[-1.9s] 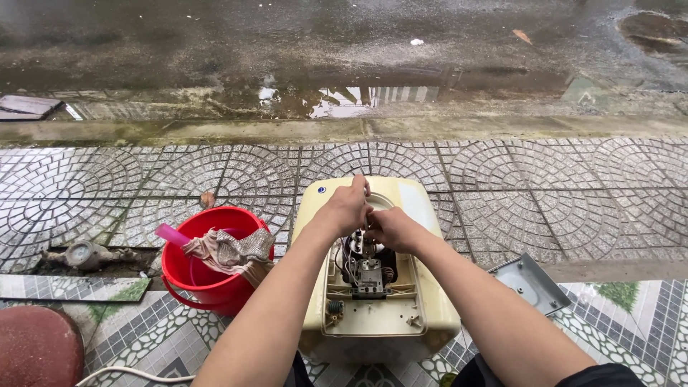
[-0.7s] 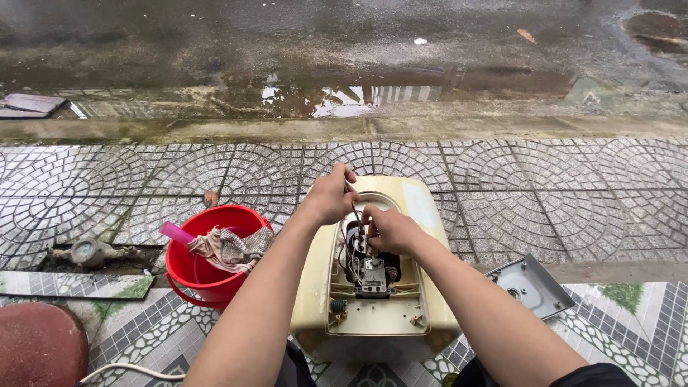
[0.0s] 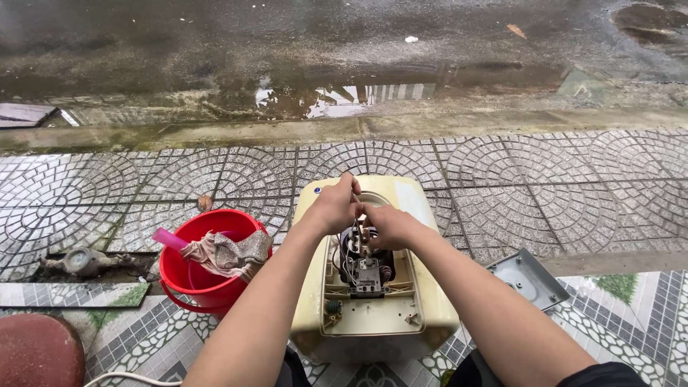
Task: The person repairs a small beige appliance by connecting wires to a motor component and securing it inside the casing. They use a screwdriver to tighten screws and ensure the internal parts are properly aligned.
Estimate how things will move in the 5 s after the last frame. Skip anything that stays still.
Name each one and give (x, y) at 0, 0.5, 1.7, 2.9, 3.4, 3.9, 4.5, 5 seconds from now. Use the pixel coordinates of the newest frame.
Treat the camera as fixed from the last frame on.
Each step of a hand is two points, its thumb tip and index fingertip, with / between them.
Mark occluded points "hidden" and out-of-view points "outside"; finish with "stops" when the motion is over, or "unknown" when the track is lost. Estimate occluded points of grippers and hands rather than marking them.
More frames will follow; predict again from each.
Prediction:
left hand: (355, 208)/(355, 196) (367, 206)/(361, 196) (372, 211)/(370, 195) (352, 196)/(341, 179) (356, 201)/(343, 185) (351, 208)/(342, 194) (351, 207)/(343, 194) (358, 206)/(350, 194)
right hand: (374, 245)/(365, 217) (366, 232)/(368, 230) (373, 233)/(379, 232) (371, 242)/(366, 220) (367, 238)/(365, 221) (379, 245)/(383, 239) (370, 241)/(379, 236) (371, 242)/(380, 234)

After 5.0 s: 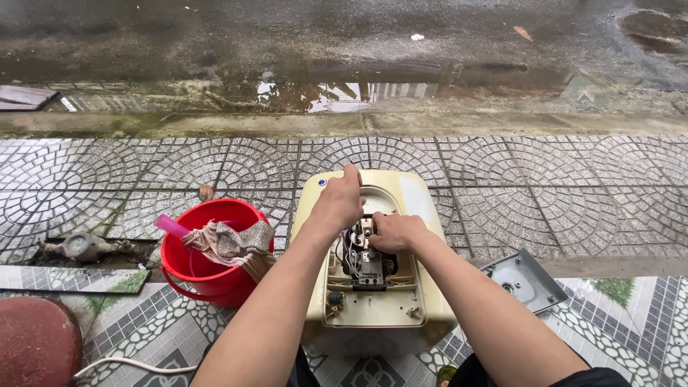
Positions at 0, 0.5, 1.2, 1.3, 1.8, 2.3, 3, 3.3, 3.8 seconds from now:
screwdriver: (360, 198) (362, 195) (371, 195) (375, 197) (373, 201) (372, 196) (365, 198) (369, 200) (370, 202)
left hand: (362, 200)/(355, 188) (365, 199)/(357, 186) (373, 205)/(367, 191) (376, 206)/(370, 194) (372, 204)/(365, 192) (368, 207)/(368, 191) (364, 197)/(358, 186) (370, 201)/(362, 189) (373, 206)/(362, 191)
right hand: (373, 237)/(382, 229) (385, 245)/(369, 219) (372, 238)/(371, 220) (372, 229)/(371, 221) (372, 229)/(375, 226) (365, 232)/(373, 221) (373, 229)/(374, 232) (373, 223)/(373, 226) (376, 225)/(378, 227)

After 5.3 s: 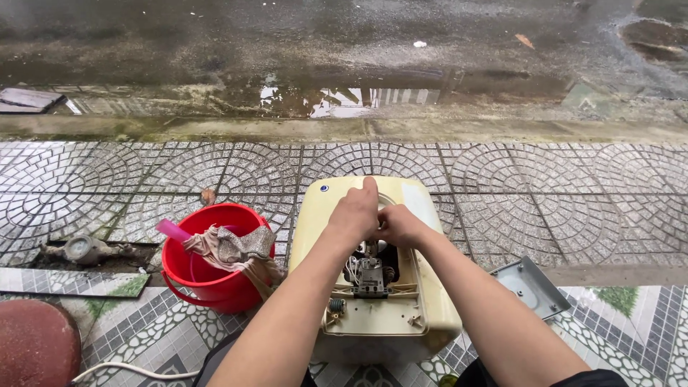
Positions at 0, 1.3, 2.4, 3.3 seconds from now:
left hand: (375, 210)/(368, 199) (369, 207)/(365, 194) (379, 216)/(378, 199) (374, 225)/(386, 205)

